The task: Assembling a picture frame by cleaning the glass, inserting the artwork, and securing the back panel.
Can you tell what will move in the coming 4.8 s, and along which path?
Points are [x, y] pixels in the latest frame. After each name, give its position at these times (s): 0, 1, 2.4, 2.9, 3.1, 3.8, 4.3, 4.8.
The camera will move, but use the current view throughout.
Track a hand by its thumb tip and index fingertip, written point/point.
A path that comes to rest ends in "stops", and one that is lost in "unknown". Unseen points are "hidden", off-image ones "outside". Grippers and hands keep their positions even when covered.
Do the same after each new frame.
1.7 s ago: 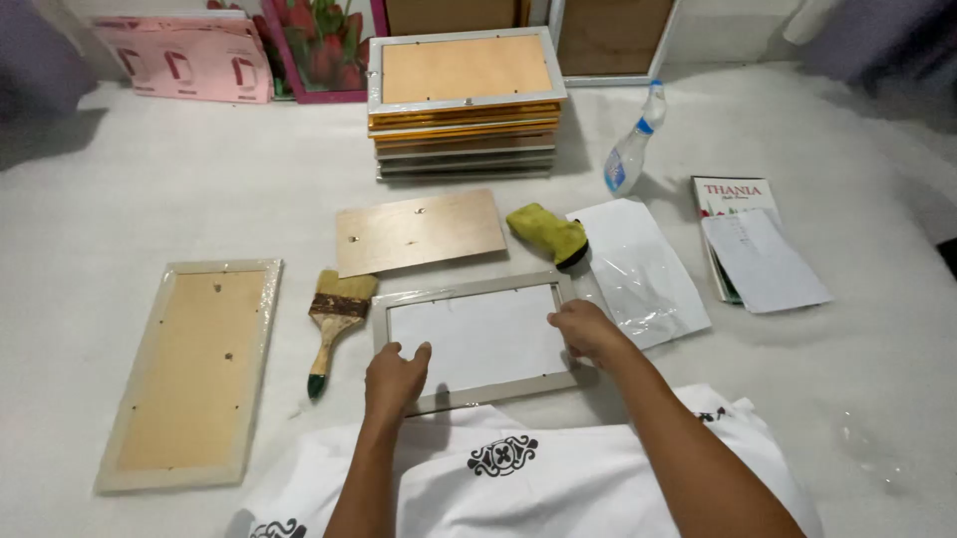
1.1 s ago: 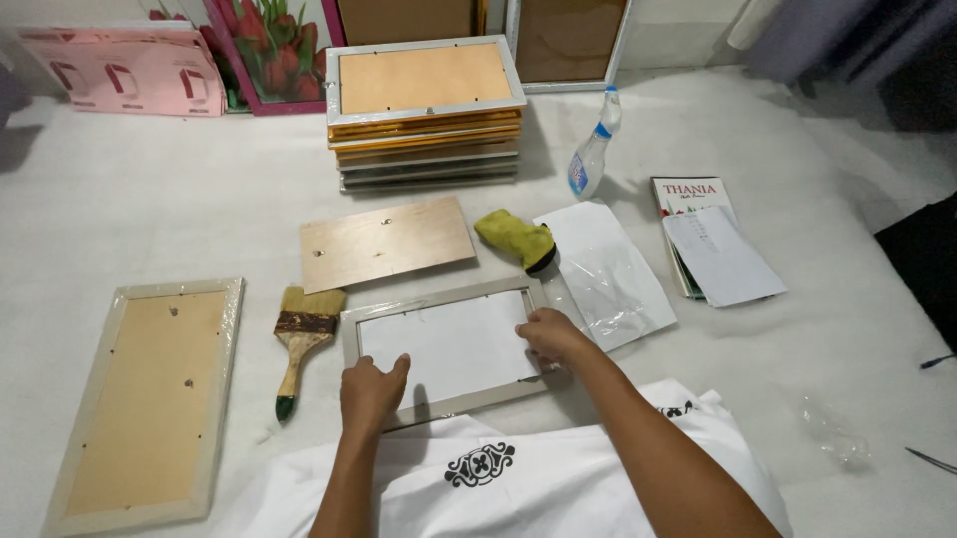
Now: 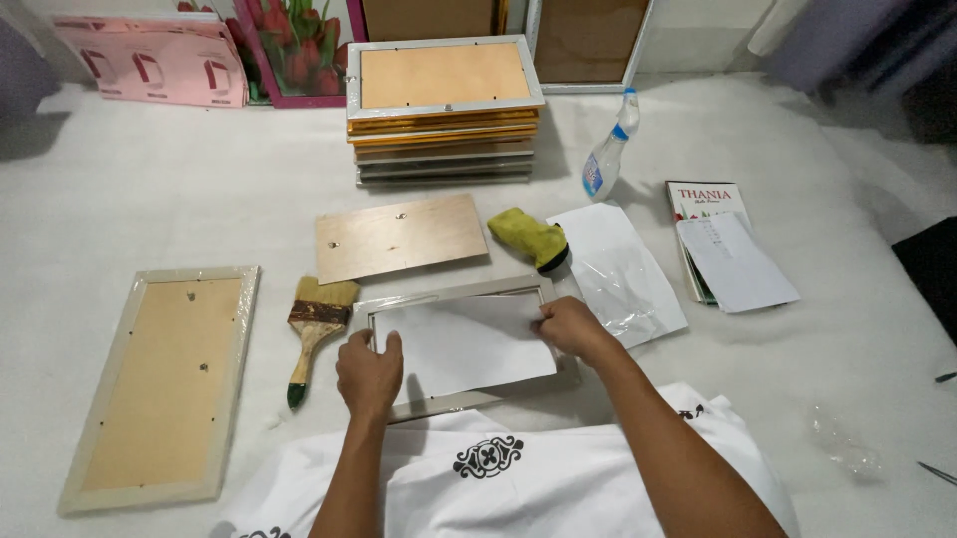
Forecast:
white paper insert sheet: [462, 345] [730, 277] [650, 291] stops
yellow cloth with black trim: [529, 238] [529, 238] [529, 238] [529, 238] [529, 238] [494, 237] [421, 363] [441, 365]
left hand: [394, 338]/[371, 337] [382, 331]/[384, 326] [389, 335]/[391, 331] [395, 332]/[389, 324] [399, 331]/[391, 322] [438, 329]/[388, 293] [380, 307]/[416, 320] [398, 310]/[428, 321]
right hand: [541, 335]/[532, 333] [770, 349]/[766, 356] [660, 355]/[682, 381] [602, 305]/[611, 289] [542, 289]/[541, 273] [497, 287]/[510, 265] [434, 371]/[444, 360] [451, 375]/[426, 360]

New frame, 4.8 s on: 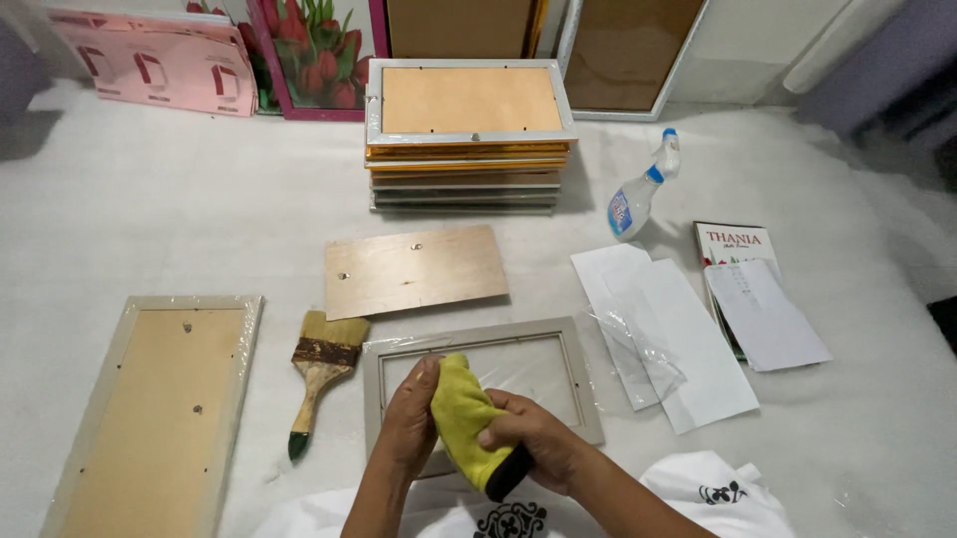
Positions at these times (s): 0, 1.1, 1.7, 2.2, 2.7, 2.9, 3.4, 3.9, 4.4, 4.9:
yellow cloth with black trim: [477, 426] [428, 401] [429, 426] [413, 377] [429, 422] [440, 437] [433, 359] [465, 433] [464, 355] [483, 422]
left hand: [430, 359]/[460, 369] [375, 383]/[363, 361] [405, 429]/[392, 389] [404, 418]/[386, 382] [395, 401]/[383, 387] [417, 400]/[407, 375] [423, 416]/[411, 377] [436, 429]/[424, 376] [452, 422]/[445, 373] [458, 406]/[442, 368]
right hand: [490, 441]/[459, 416] [436, 417]/[420, 410] [444, 434]/[442, 429] [430, 397]/[423, 385] [438, 435]/[437, 426] [450, 447]/[453, 437] [445, 366]/[442, 365] [475, 448]/[477, 437] [476, 369]/[471, 370] [496, 436]/[500, 431]

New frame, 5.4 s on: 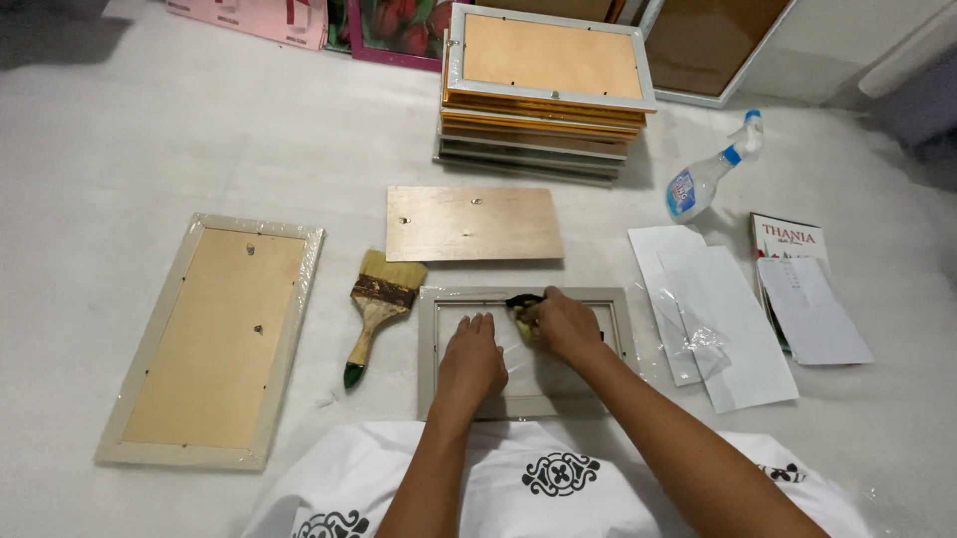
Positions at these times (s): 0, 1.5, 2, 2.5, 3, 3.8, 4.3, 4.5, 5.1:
yellow cloth with black trim: [529, 318] [570, 376] [593, 342] [600, 385] [595, 334] [594, 355] [603, 359] [606, 393] [595, 331]
right hand: [539, 329]/[539, 323] [566, 377]/[566, 367] [580, 336]/[583, 322] [588, 374]/[591, 368] [586, 320]/[593, 311] [589, 340]/[594, 336] [590, 340]/[596, 332] [592, 373]/[597, 366] [588, 305]/[596, 302]

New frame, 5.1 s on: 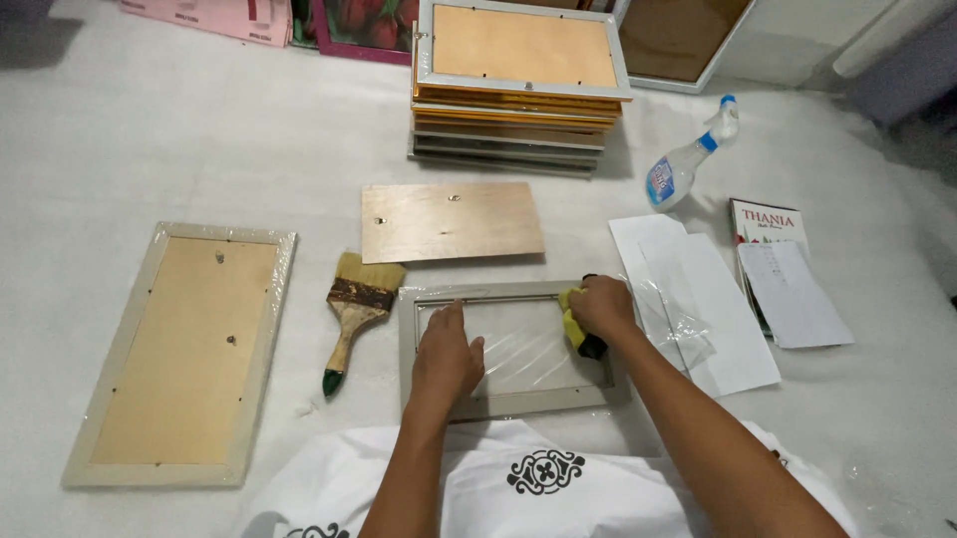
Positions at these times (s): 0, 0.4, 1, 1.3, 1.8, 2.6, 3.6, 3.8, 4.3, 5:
yellow cloth with black trim: [579, 324] [570, 392] [544, 324] [540, 374] [519, 335] [505, 373] [480, 376] [460, 317] [463, 399] [448, 317]
left hand: [477, 343]/[456, 306] [478, 346]/[457, 309] [478, 340]/[457, 303] [474, 340]/[454, 305] [465, 332]/[449, 298] [447, 321]/[432, 292] [423, 302]/[412, 281] [420, 294]/[407, 275] [422, 304]/[411, 284] [417, 294]/[408, 276]
right hand: [571, 299]/[579, 295] [561, 386]/[561, 363] [540, 304]/[545, 300] [533, 357]/[535, 350] [509, 327]/[518, 320] [496, 358]/[501, 351] [474, 361]/[472, 354] [456, 312]/[460, 303] [455, 390]/[458, 386] [443, 306]/[440, 301]

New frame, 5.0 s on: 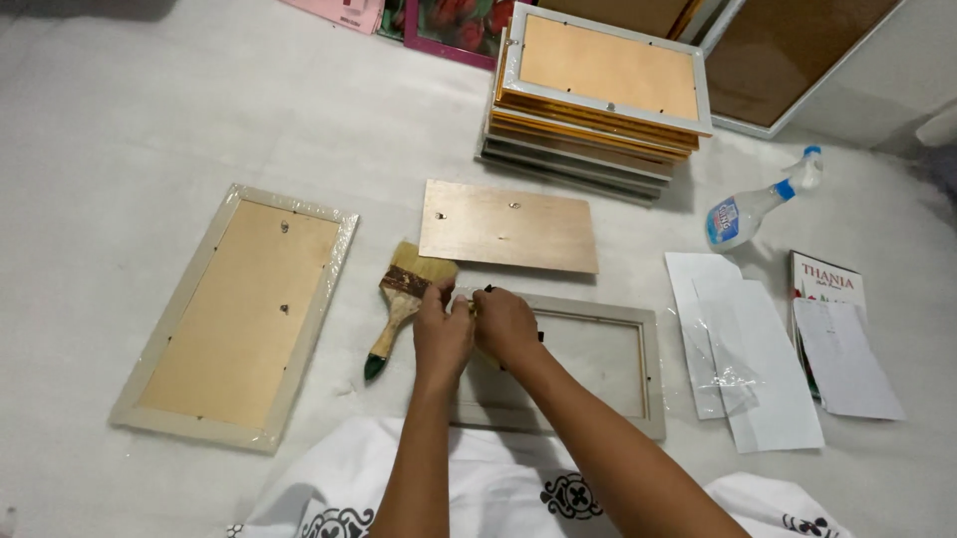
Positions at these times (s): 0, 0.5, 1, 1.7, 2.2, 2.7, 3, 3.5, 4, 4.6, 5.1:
yellow cloth with black trim: [484, 324] [478, 405] [494, 324] [509, 323] [522, 376] [523, 352] [527, 333] [540, 393] [545, 334] [562, 368] [570, 349]
left hand: [463, 297]/[455, 279] [470, 308]/[464, 287] [474, 310]/[472, 291] [485, 326]/[481, 306] [487, 335]/[485, 313] [488, 336]/[490, 314] [491, 337]/[490, 317] [515, 343]/[494, 321] [515, 342]/[493, 323] [517, 346]/[493, 326] [540, 359]/[515, 323]
right hand: [481, 313]/[479, 308] [467, 402]/[473, 395] [491, 326]/[478, 302] [512, 331]/[509, 321] [520, 376]/[522, 376] [522, 353]/[523, 346] [523, 340]/[528, 334] [538, 399]/[539, 400] [547, 341]/[549, 333] [560, 370]/[563, 367] [562, 341]/[569, 333]

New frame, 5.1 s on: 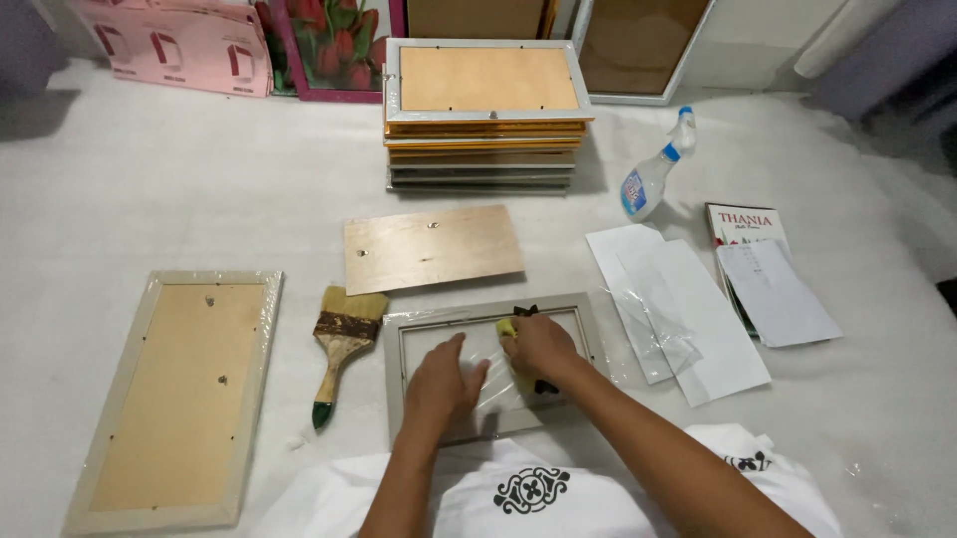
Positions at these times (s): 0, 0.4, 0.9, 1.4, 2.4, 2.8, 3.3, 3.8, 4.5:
grey picture frame with glass: [496, 369] [500, 368] [513, 366] [517, 359] [518, 362] [524, 357] [521, 365] [520, 363] [510, 359]
yellow cloth with black trim: [519, 348] [529, 345] [520, 335] [528, 393] [543, 379] [556, 334] [560, 373] [555, 330] [526, 386]
left hand: [486, 367]/[460, 337] [564, 368]/[511, 330] [511, 350]/[510, 327] [531, 406]/[526, 388] [549, 387]/[545, 371] [559, 327]/[553, 322] [561, 372]/[560, 365] [556, 342]/[552, 336] [529, 394]/[529, 384]
right hand: [507, 344]/[516, 333] [580, 364]/[561, 339] [616, 327]/[597, 306] [631, 325]/[613, 304] [641, 314]/[626, 298] [655, 290]/[640, 279] [647, 301]/[631, 297] [644, 302]/[626, 300] [631, 329]/[615, 315]

